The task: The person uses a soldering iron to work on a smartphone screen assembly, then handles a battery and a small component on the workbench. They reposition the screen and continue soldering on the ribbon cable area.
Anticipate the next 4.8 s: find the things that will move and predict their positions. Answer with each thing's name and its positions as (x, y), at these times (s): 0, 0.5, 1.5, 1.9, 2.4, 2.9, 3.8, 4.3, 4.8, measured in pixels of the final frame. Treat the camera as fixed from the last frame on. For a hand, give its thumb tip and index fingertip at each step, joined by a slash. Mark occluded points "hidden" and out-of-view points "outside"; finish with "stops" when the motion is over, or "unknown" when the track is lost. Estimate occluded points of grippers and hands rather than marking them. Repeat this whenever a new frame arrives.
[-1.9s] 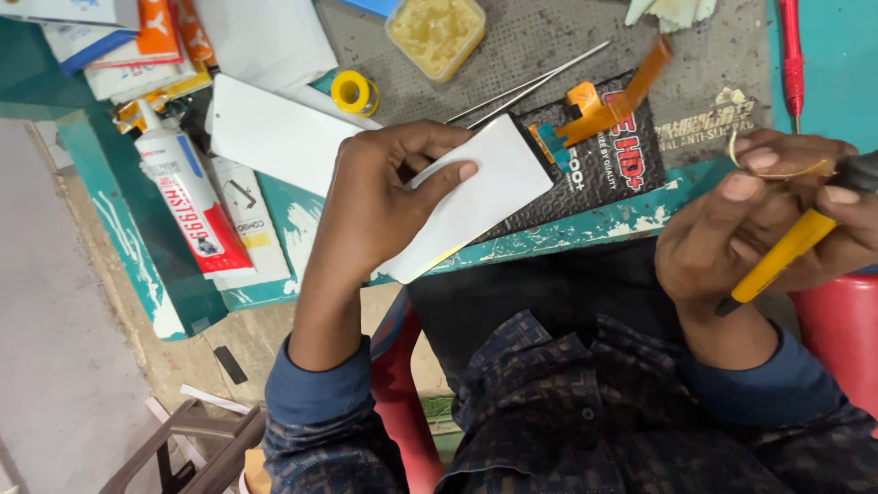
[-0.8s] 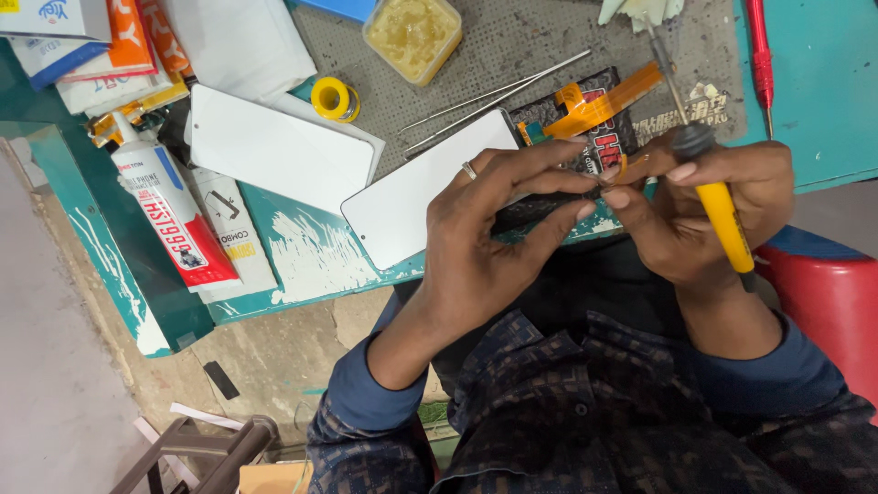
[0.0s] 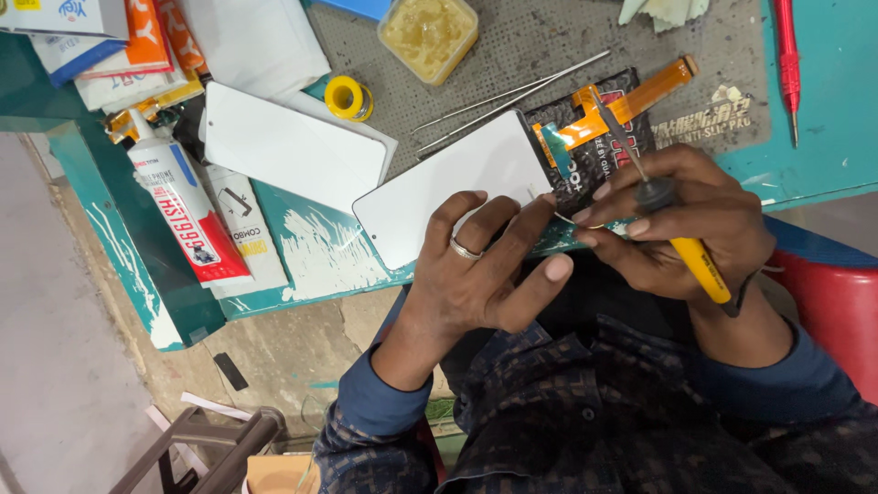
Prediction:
white phone screen assembly with orange ribbon cable: (450, 185) (446, 183) (420, 173) (425, 174) (430, 175) (430, 174) (439, 185) (445, 188) (450, 190)
yellow-handled soldering iron: (669, 220) (652, 227) (594, 199) (593, 206) (591, 214) (594, 213) (659, 187) stops
thin small flex cable strip: (571, 222) (561, 197) (547, 189) hidden hidden hidden (540, 160) (544, 162) (536, 157)
left hand: (543, 236)/(560, 257) (523, 207)/(523, 192) (517, 200)/(529, 148) (513, 199)/(523, 146) (521, 198)/(524, 140) (521, 196)/(522, 136) (526, 190)/(518, 141) (537, 180)/(519, 142) (532, 181)/(521, 138)
right hand: (578, 242)/(632, 223) (570, 219)/(601, 214) (558, 204)/(552, 190) (560, 210)/(553, 196) (558, 210)/(553, 205) (561, 211)/(557, 208) (596, 176)/(621, 177) (604, 181)/(613, 178) (604, 187)/(621, 175)

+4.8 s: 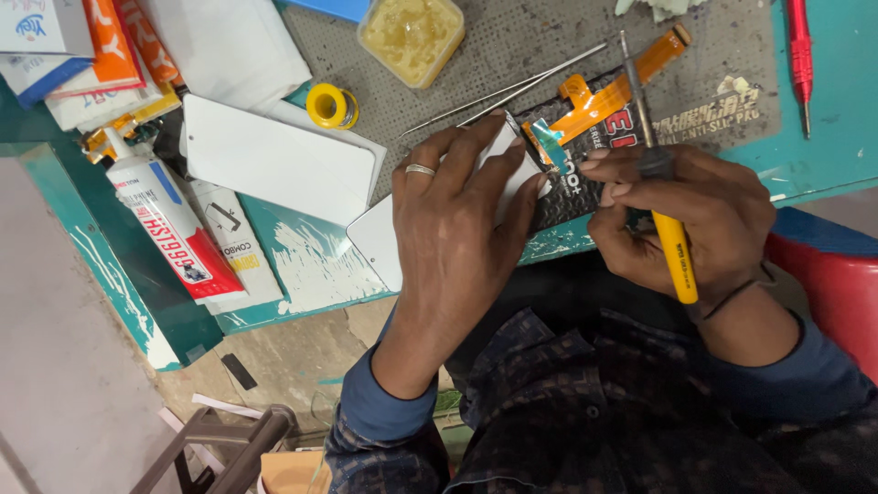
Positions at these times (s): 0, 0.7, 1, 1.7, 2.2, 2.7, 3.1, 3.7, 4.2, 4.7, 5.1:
white phone screen assembly with orange ribbon cable: (446, 200) (452, 202) (451, 204) (454, 213) (461, 197) (460, 238) (511, 312) (521, 321) (543, 315) (555, 324) (553, 320)
yellow-handled soldering iron: (661, 189) (639, 193) (591, 194) (600, 195) (677, 177) (677, 198) (645, 285) (648, 271) (688, 227) (706, 226) (684, 217)
thin small flex cable strip: (535, 159) (545, 166) (552, 165) (568, 162) (579, 161) (578, 171) (546, 238) (539, 233) (573, 246) (589, 248) (590, 244)
left hand: (532, 184)/(519, 140) (530, 181)/(525, 148) (524, 181)/(525, 148) (526, 187)/(503, 121) (527, 197)/(443, 120) (508, 194)/(467, 145) (537, 234)/(541, 209) (550, 235)/(546, 225) (553, 253)/(532, 255) (570, 261)/(542, 266) (572, 262)/(548, 260)
right hand: (607, 188)/(625, 178) (579, 194)/(601, 179) (553, 199)/(563, 185) (565, 189)/(577, 187) (601, 174)/(653, 174) (595, 193)/(641, 194) (580, 271)/(607, 285) (610, 275)/(608, 270) (594, 277)/(672, 218) (601, 265)/(694, 223) (602, 254)/(670, 218)

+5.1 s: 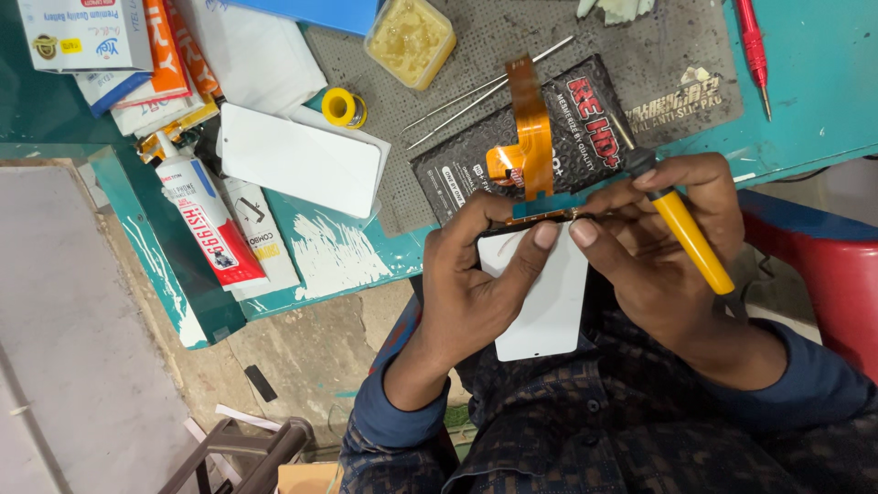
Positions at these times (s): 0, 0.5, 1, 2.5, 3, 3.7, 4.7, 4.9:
white phone screen assembly with orange ribbon cable: (538, 288) (536, 291) (539, 293) (548, 295) (541, 312) (535, 284) (516, 255) (514, 258)
yellow-handled soldering iron: (656, 189) (655, 187) (647, 188) (660, 195) (652, 229) (652, 163) (628, 134) (624, 139)
thin small flex cable strip: (569, 217) hidden hidden (579, 238) (569, 227) (554, 209) (542, 180) (541, 183)
left hand: (550, 229)/(530, 230) (551, 233)/(532, 230) (546, 236)/(534, 225) (537, 263)/(530, 259) (506, 247)/(523, 235) (542, 226)/(524, 205) (528, 190)/(524, 169) (529, 192)/(525, 170)
right hand: (585, 230)/(642, 191) (584, 230)/(641, 190) (584, 229)/(637, 188) (590, 246)/(642, 195) (576, 247)/(614, 224) (584, 212)/(630, 158) (566, 182)/(582, 131) (563, 189)/(578, 142)

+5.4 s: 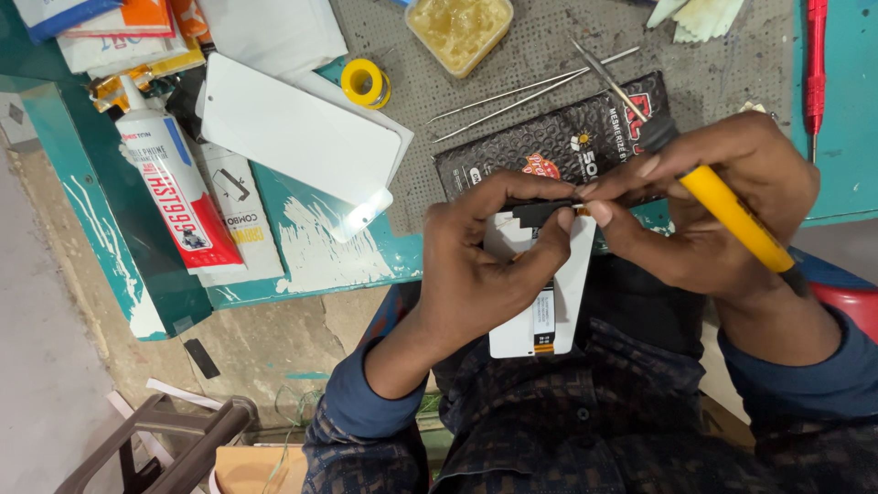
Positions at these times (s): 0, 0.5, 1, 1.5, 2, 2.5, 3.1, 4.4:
white phone screen assembly with orange ribbon cable: (540, 284) (538, 289) (541, 291) (539, 282) (597, 231) (626, 165) (636, 155) (643, 147)
yellow-handled soldering iron: (683, 162) (674, 172) (683, 175) (677, 161) (738, 208) (617, 218) (613, 226) (606, 211)
thin small flex cable strip: (579, 209) (580, 208) (580, 208) (581, 207) (518, 155) (515, 149) (521, 170) (530, 174)
left hand: (568, 216)/(565, 196) (566, 217)/(559, 199) (570, 216)/(566, 197) (566, 223)/(558, 200) (515, 173)/(495, 171) (521, 194)/(493, 173) (516, 215)/(508, 172) (529, 222)/(515, 171)
right hand: (603, 205)/(652, 157) (598, 212)/(640, 165) (598, 207)/(655, 163) (611, 192)/(655, 152) (608, 260)/(694, 183) (588, 232)/(593, 218) (562, 233)/(581, 214) (574, 228)/(572, 208)

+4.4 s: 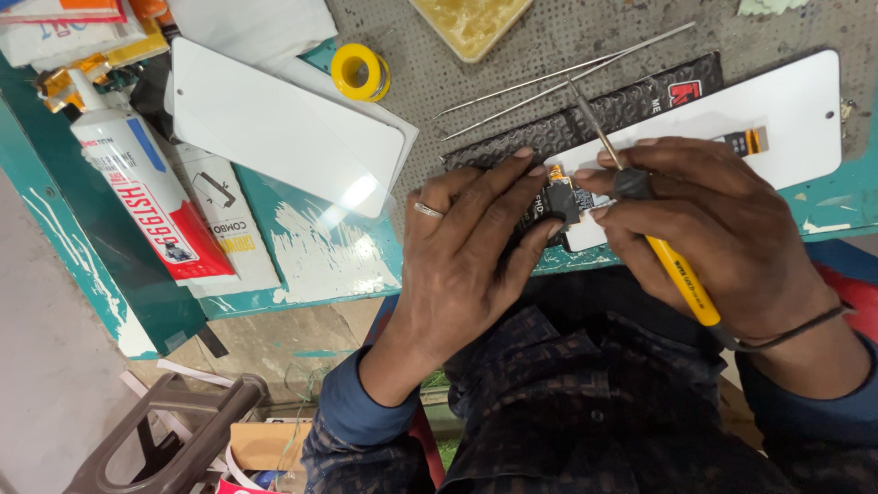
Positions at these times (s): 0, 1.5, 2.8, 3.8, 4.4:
white phone screen assembly with orange ribbon cable: (693, 144) (712, 138) (735, 134) (729, 133) (724, 134)
yellow-handled soldering iron: (642, 215) (648, 215) (680, 193) (660, 218) (634, 218)
thin small flex cable strip: (556, 173) (568, 174) hidden (575, 162) (564, 166)
left hand: (553, 228)/(540, 173) (557, 229)/(556, 185) (576, 181)/(582, 142) (566, 177)/(576, 131) (554, 218)/(558, 167)
right hand: (603, 231)/(604, 213) (628, 245)/(608, 213) (612, 206)/(641, 178) (632, 221)/(625, 212) (615, 234)/(607, 212)

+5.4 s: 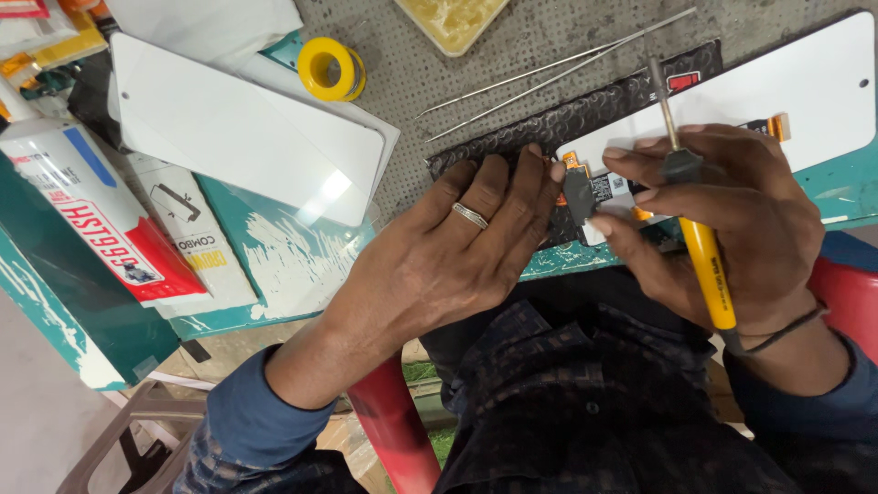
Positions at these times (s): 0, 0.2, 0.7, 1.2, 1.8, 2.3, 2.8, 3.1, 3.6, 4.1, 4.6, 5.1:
white phone screen assembly with orange ribbon cable: (720, 123) (719, 121) (720, 107) (726, 108) (729, 115) (735, 111) (735, 105) (732, 98) (729, 95) stops
yellow-handled soldering iron: (689, 203) (673, 199) (670, 205) (678, 209) (659, 226) (679, 210) (665, 198) (671, 188) (670, 188) (669, 190) stops
thin small flex cable strip: (571, 162) (569, 160) (571, 165) (575, 169) (576, 170) (578, 170) (578, 172) (577, 174) (575, 177) stops
left hand: (513, 219)/(554, 166) (507, 224)/(547, 173) (510, 221)/(550, 167) (512, 222)/(553, 168) (507, 225)/(553, 166) (602, 255)/(558, 186) (591, 258)/(562, 185) (575, 269)/(554, 190) (572, 272)/(556, 182) (573, 278)/(559, 187) (606, 269)/(566, 194) (564, 287)/(557, 187)
right hand: (600, 210)/(647, 191) (603, 197)/(633, 192) (629, 214)/(625, 198) (623, 235)/(635, 203) (606, 217)/(621, 215) (639, 233)/(639, 205) (611, 213)/(625, 184) (615, 215)/(632, 182) (612, 219)/(642, 180) (604, 222)/(629, 187) (623, 219)/(627, 191) (621, 226)/(627, 200)

